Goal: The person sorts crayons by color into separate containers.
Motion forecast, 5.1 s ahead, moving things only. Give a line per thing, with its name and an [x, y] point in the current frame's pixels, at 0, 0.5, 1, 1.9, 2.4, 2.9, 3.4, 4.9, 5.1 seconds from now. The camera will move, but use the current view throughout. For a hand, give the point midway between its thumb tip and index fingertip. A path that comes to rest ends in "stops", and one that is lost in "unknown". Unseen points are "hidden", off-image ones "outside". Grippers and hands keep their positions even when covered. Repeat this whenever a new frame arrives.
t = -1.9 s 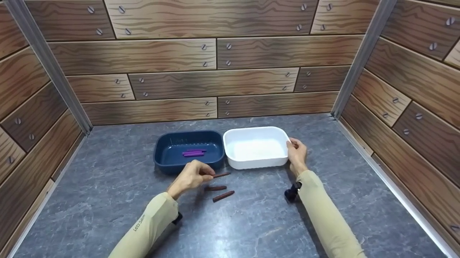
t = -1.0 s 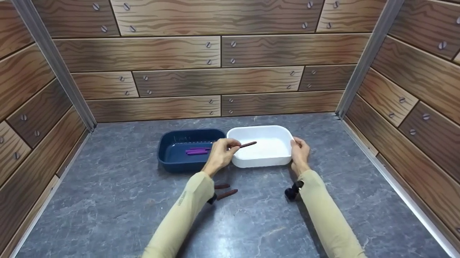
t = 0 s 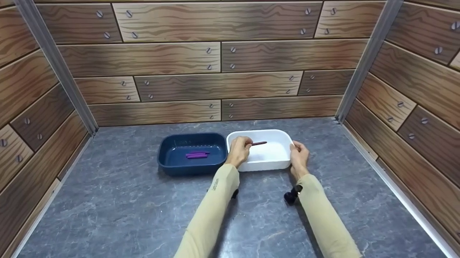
brown crayon: [259, 143] [257, 146] [257, 146] [254, 154] stops
brown crayon: [217, 189] [217, 189] [217, 189] [217, 189] [217, 189] [217, 189] [218, 189] [225, 178] [229, 173]
left hand: [257, 147] [256, 148] [256, 148] [248, 152] [236, 168] [224, 188] [220, 193] [227, 183] [231, 178]

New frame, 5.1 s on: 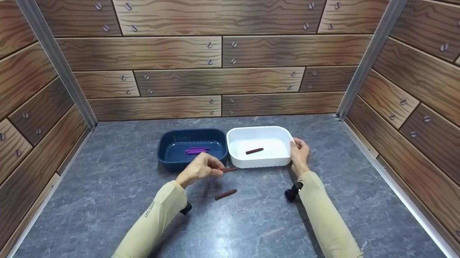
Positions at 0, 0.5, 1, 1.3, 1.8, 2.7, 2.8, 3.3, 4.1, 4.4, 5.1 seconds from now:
brown crayon: [229, 170] [241, 153] [250, 141] [251, 139] [251, 138] [248, 143] [243, 144] stops
left hand: [231, 175] [242, 159] [250, 147] [252, 144] [250, 143] [249, 141] [248, 141] [251, 143] [244, 162] [238, 177] [233, 195]

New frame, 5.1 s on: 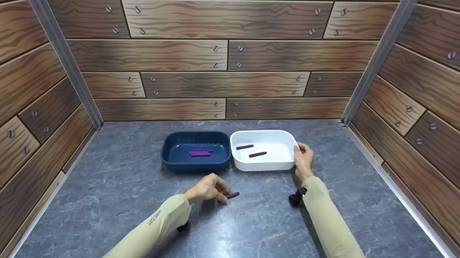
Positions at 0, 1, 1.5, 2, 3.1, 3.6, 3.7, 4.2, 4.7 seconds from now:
brown crayon: [231, 196] [232, 195] [236, 179] [245, 159] [251, 141] stops
left hand: [235, 198] [233, 198] [236, 183] [244, 164] [251, 146] stops

